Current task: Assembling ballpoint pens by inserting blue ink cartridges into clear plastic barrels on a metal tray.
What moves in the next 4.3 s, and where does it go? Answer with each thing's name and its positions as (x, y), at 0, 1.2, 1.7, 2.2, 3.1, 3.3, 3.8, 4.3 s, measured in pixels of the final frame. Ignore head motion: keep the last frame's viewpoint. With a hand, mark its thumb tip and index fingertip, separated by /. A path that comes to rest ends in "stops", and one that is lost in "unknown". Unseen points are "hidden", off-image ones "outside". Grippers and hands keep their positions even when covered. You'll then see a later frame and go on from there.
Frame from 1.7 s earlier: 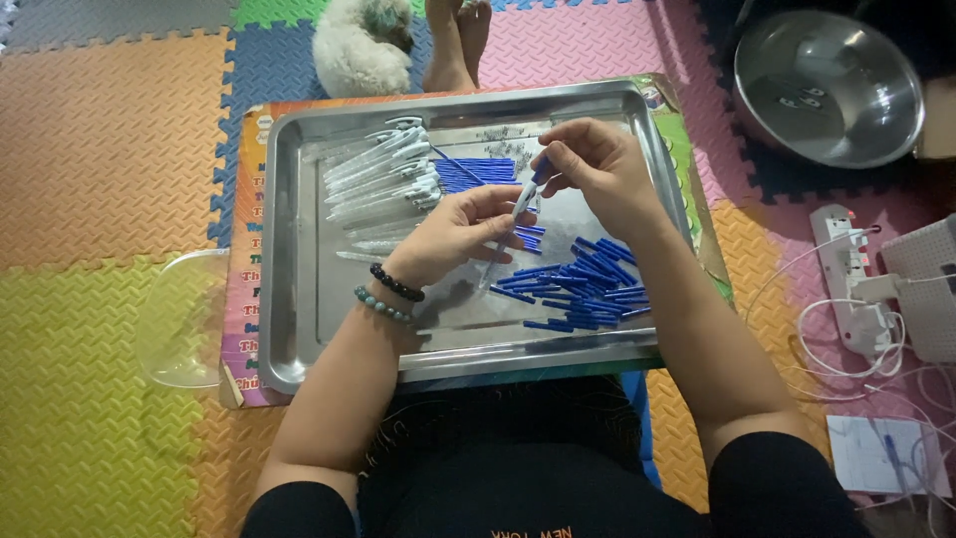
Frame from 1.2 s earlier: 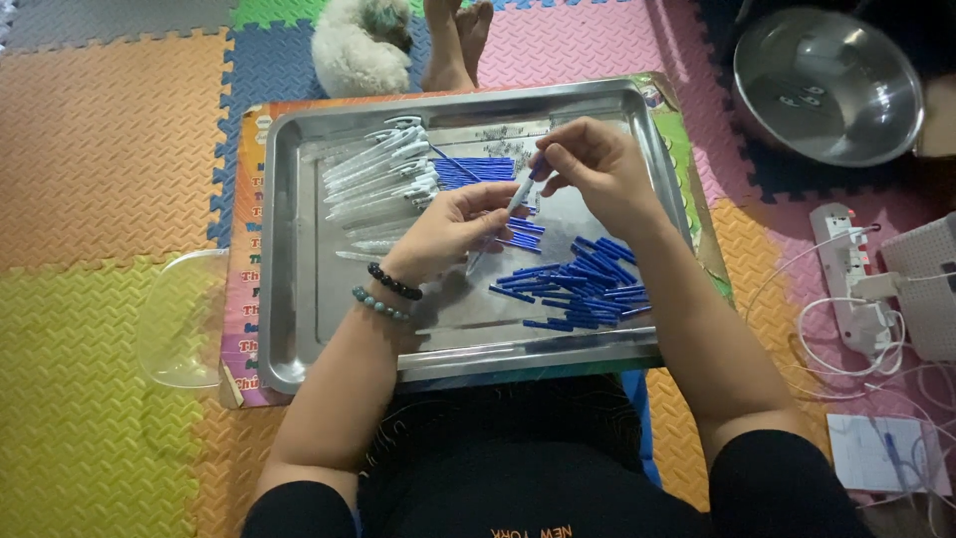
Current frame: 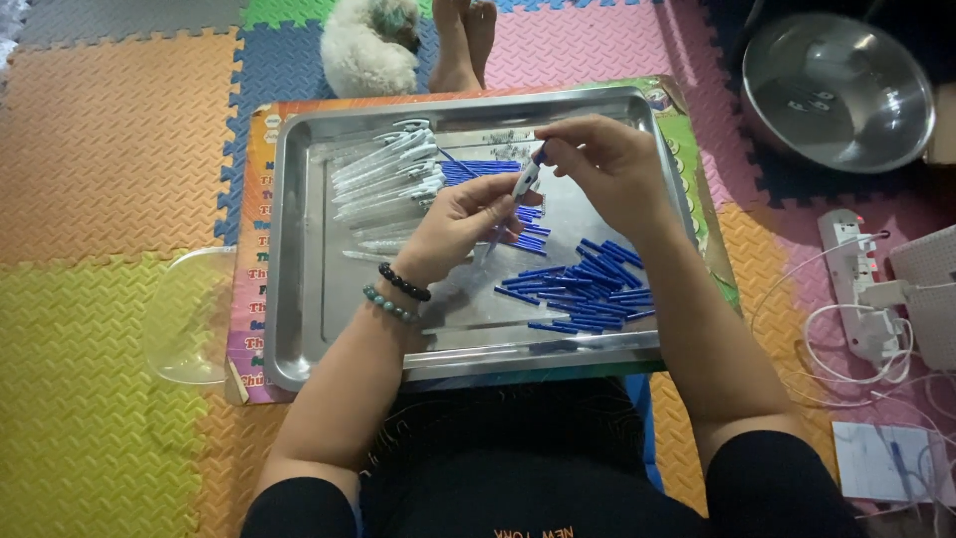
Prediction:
clear pen barrel with white clip: (505, 218) (494, 211) (497, 200) (624, 113) hidden hidden hidden hidden
clear pen barrel with white clip: hidden hidden hidden hidden (443, 235) (461, 207) (484, 217) (492, 226)
left hand: (507, 198)/(524, 172) (502, 201)/(519, 183) (492, 213)/(505, 193) (447, 219)/(443, 215) (436, 232)/(447, 228) (460, 211)/(471, 197) (481, 211)/(494, 171) (494, 223)/(512, 180)
right hand: (550, 149)/(542, 133) (543, 175)/(537, 173) (561, 160)/(559, 169) (688, 110)/(680, 123) (538, 203)/(545, 194) (543, 214)/(541, 196) (560, 192)/(544, 158) (520, 162)/(529, 141)

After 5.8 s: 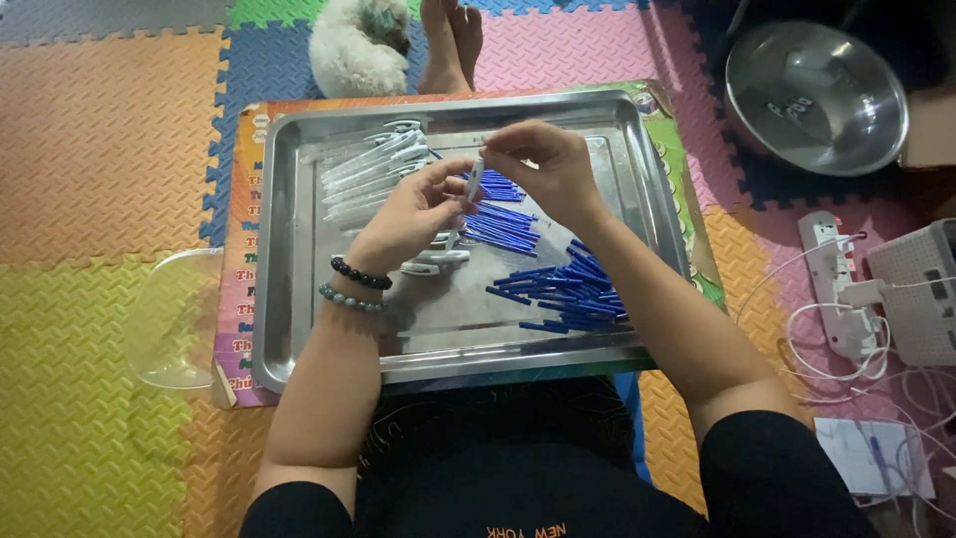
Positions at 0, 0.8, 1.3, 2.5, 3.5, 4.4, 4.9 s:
clear pen barrel with white clip: (465, 205) (457, 191) (459, 199) (475, 219) (474, 215) (475, 222) (465, 211)
pile of short blue pen tubes: (572, 293) (572, 293) (572, 293) (572, 293) (546, 259) (554, 200) (554, 200)
thin blue ink cartridge: hidden (484, 188) (537, 134) (515, 172) hidden hidden hidden
short blue pen tube: hidden hidden hidden hidden hidden (608, 256) (565, 212)
left hand: (463, 205)/(481, 160) (455, 181)/(458, 125) (463, 190)/(475, 155) (481, 211)/(501, 176) (478, 203)/(492, 152) (481, 209)/(497, 159) (471, 195)/(480, 148)
right hand: (486, 161)/(489, 140) (488, 198)/(491, 185) (568, 113)/(564, 107) (536, 143)/(526, 144) (551, 291)/(521, 268) (618, 259)/(627, 246) (510, 241)/(522, 225)

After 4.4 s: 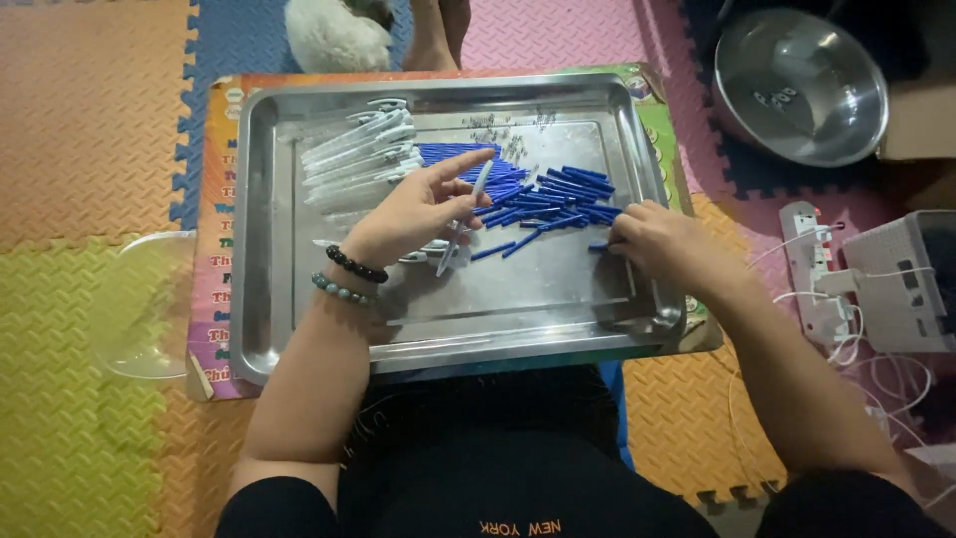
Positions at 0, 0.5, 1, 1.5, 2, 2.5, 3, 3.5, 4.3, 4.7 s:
clear pen barrel with white clip: (466, 214) (455, 202) (462, 189) (462, 195) (462, 200) (472, 216) stops
short blue pen tube: (600, 248) (558, 203) (501, 143) (511, 127) (494, 146) (505, 145) (507, 151) (507, 147) hidden hidden
left hand: (473, 200)/(489, 148) (462, 185)/(472, 136) (464, 171)/(469, 138) (466, 174)/(472, 141) (470, 186)/(479, 145) (479, 201)/(486, 160) (485, 196)/(492, 170) stops
right hand: (610, 252)/(619, 238) (502, 233)/(513, 217) (493, 158)/(497, 134) (510, 139)/(512, 119) (505, 146)/(504, 141) (509, 132)/(500, 113) (512, 124)/(513, 118) (515, 121)/(508, 116) (506, 140)/(498, 147) (500, 143)/(503, 156)

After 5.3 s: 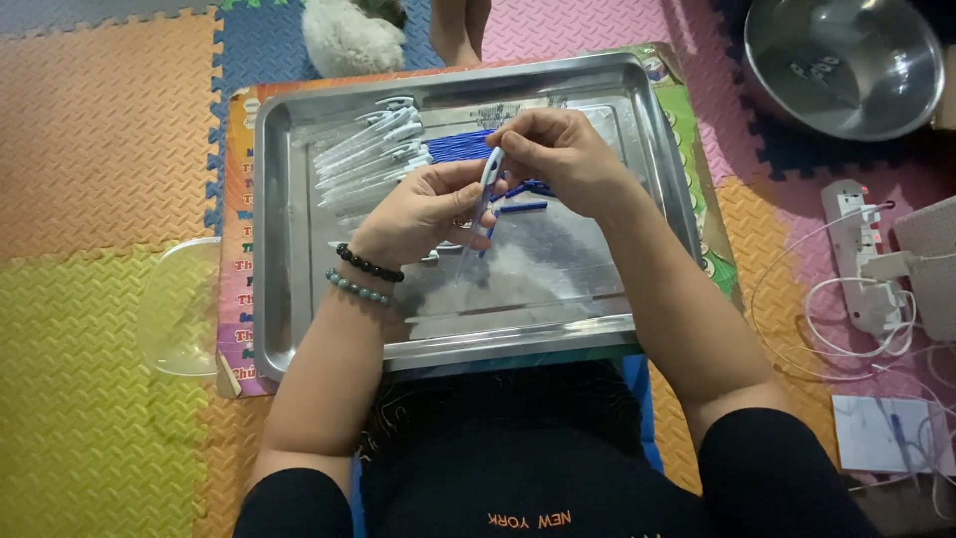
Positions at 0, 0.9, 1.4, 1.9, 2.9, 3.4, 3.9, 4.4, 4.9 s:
clear pen barrel with white clip: (478, 208) (489, 180) (490, 180) (703, 61) hidden hidden hidden hidden hidden
clear pen barrel with white clip: hidden hidden hidden hidden (428, 217) (455, 212) (478, 204) (475, 211) (460, 213)
left hand: (480, 184)/(499, 162) (479, 203)/(493, 183) (481, 205)/(495, 183) (430, 252)/(432, 241) (433, 234)/(433, 232) (461, 169)/(469, 151) (481, 169)/(484, 153) (487, 171)/(484, 155) (470, 164)/(475, 142)
right hand: (502, 137)/(495, 144) (522, 124)/(523, 128) (518, 128)/(515, 121) (802, 10)/(802, 11) (573, 141)/(568, 134) (553, 158)/(549, 151) (496, 141)/(498, 120) (494, 147)/(487, 143) (530, 172)/(529, 167)

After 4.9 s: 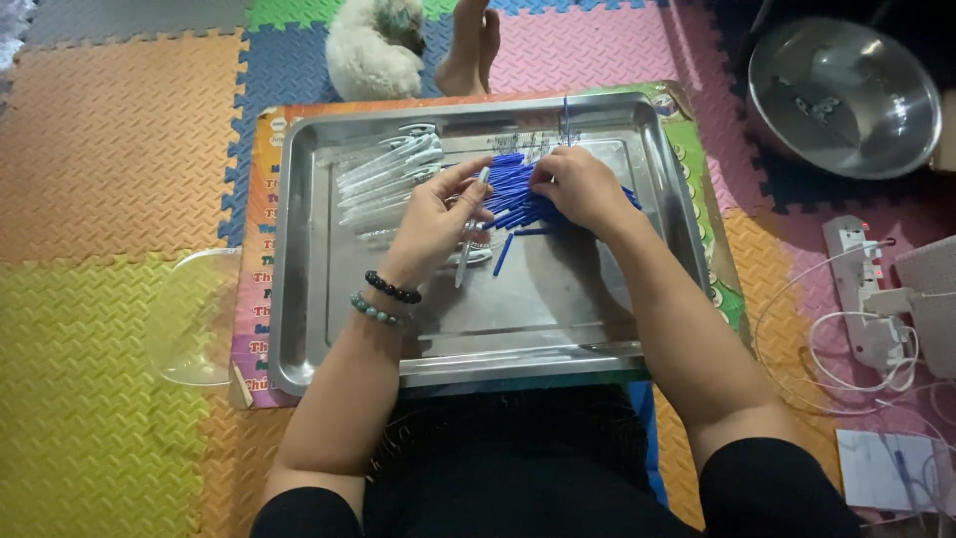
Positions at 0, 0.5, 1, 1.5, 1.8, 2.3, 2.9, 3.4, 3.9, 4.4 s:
clear pen barrel with white clip: (471, 227) (474, 229) (485, 239) (472, 217) (468, 211) (489, 233) stops
thin blue ink cartridge: (521, 185) (564, 142) (560, 146) (472, 217) (468, 217) hidden hidden hidden hidden hidden
short blue pen tube: (502, 254) (502, 254) (502, 254) (502, 254) (504, 261) (535, 145) (524, 165) (522, 172) hidden hidden
left hand: (481, 180)/(487, 159) (491, 196)/(499, 170) (507, 211)/(520, 188) (480, 176)/(488, 143) (467, 171)/(480, 147) (500, 198)/(508, 178) (503, 202)/(512, 187) (502, 199)/(510, 187) stops
right hand: (539, 189)/(538, 184) (609, 97)/(608, 95) (598, 104)/(597, 103) (510, 218)/(511, 213) (506, 269)/(499, 259) (538, 140)/(550, 114) (539, 145)/(536, 134) (528, 155)/(522, 152) (519, 171)/(518, 174) (518, 170)/(521, 177)

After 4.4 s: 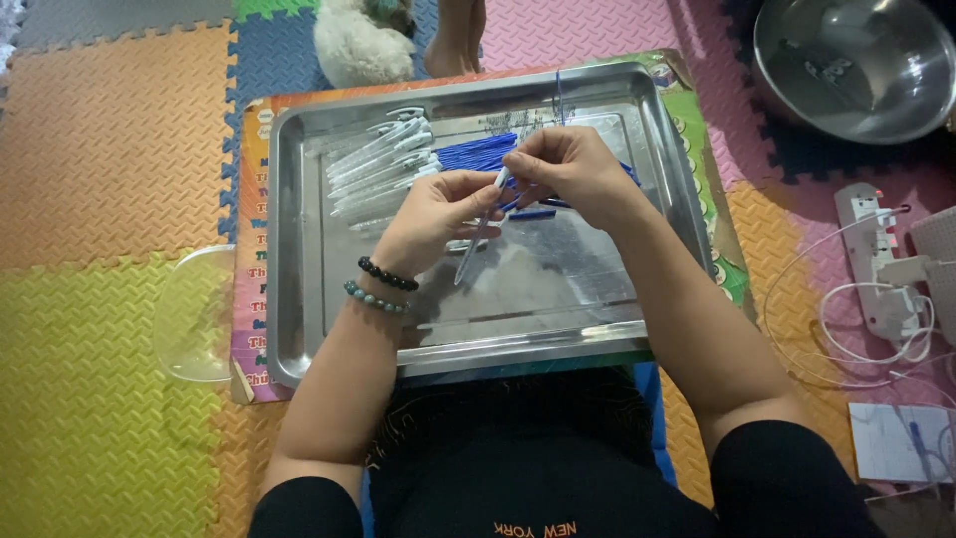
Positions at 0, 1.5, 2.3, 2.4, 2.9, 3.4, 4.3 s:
clear pen barrel with white clip: hidden (418, 172) (475, 192) (477, 198) (477, 204) (477, 210) (486, 199)
thin blue ink cartridge: (559, 99) hidden hidden hidden hidden hidden (520, 110)
left hand: (494, 190)/(498, 179) (451, 175)/(451, 152) (485, 169)/(480, 155) (489, 167)/(483, 156) (486, 174)/(486, 164) (481, 177)/(494, 152) (489, 181)/(491, 135)
right hand: (510, 158)/(514, 165) (576, 163)/(578, 159) (493, 139)/(499, 120) (495, 144)/(501, 123) (543, 143)/(543, 129) (588, 142)/(587, 135) (563, 104)/(581, 47)

